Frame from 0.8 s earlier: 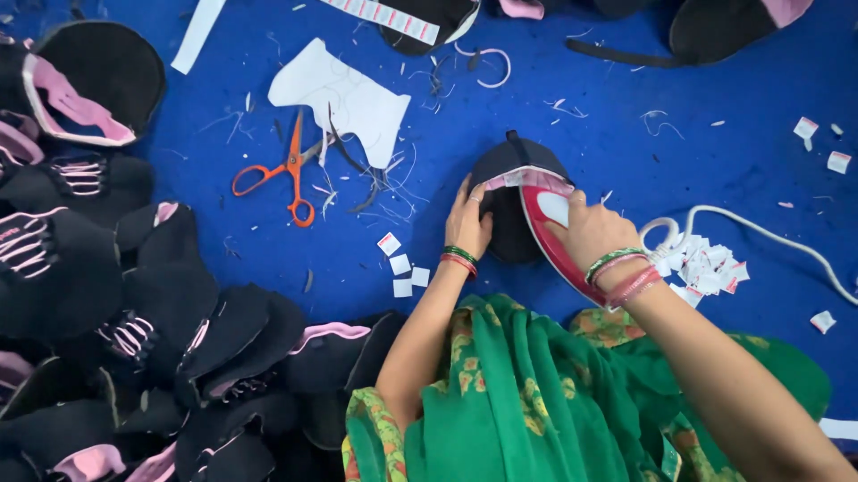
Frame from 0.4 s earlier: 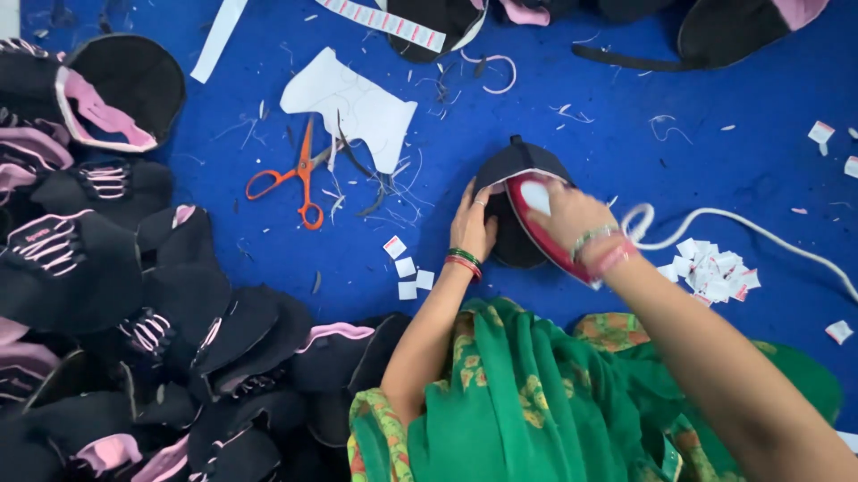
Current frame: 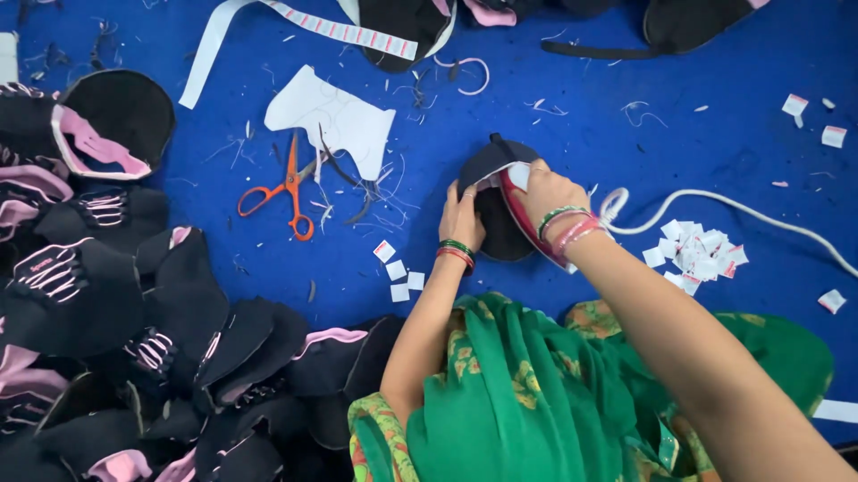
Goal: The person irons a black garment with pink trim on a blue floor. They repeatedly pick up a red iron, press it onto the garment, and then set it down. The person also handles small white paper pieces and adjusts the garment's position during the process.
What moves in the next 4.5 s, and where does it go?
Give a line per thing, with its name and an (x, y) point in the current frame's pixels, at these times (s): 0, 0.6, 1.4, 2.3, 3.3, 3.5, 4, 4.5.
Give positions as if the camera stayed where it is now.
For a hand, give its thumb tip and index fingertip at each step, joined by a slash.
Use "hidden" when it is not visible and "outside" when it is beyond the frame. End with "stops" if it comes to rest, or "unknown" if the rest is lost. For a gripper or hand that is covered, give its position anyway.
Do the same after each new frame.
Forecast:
red iron: (536, 212) (553, 211) (549, 213) hidden (694, 146) stops
small black shoe upper with pink lining: hidden hidden hidden hidden (407, 102) (407, 102) (393, 90) (292, 288)
left hand: (474, 214)/(474, 183) (480, 213)/(488, 178) (476, 209)/(487, 174) (358, 190)/(341, 182) (482, 265)/(472, 224) (465, 262)/(463, 232) (368, 111)/(324, 118) (263, 293)/(235, 280)
right hand: (513, 188)/(539, 174) (529, 199)/(555, 185) (525, 188)/(554, 175) unknown

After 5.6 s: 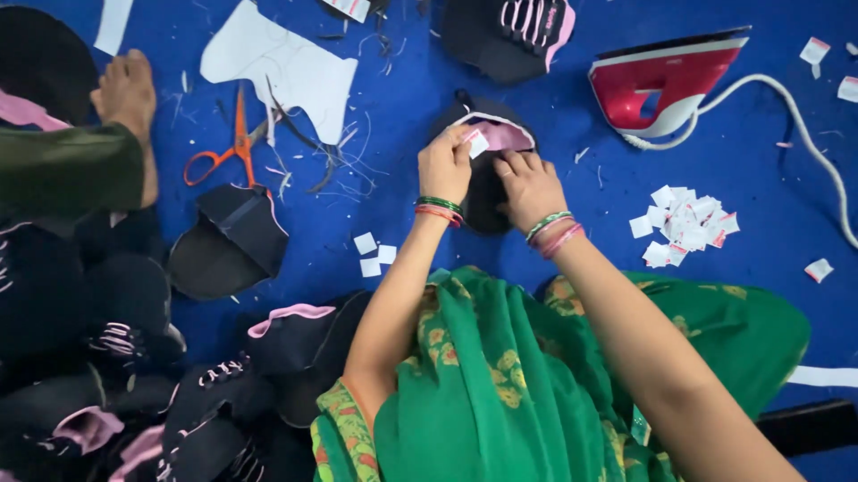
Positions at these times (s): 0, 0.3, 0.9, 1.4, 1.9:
left hand: (466, 142)/(470, 129) (473, 139)/(476, 129) (477, 140)/(481, 136) (481, 185)/(483, 151) (484, 188)/(483, 153)

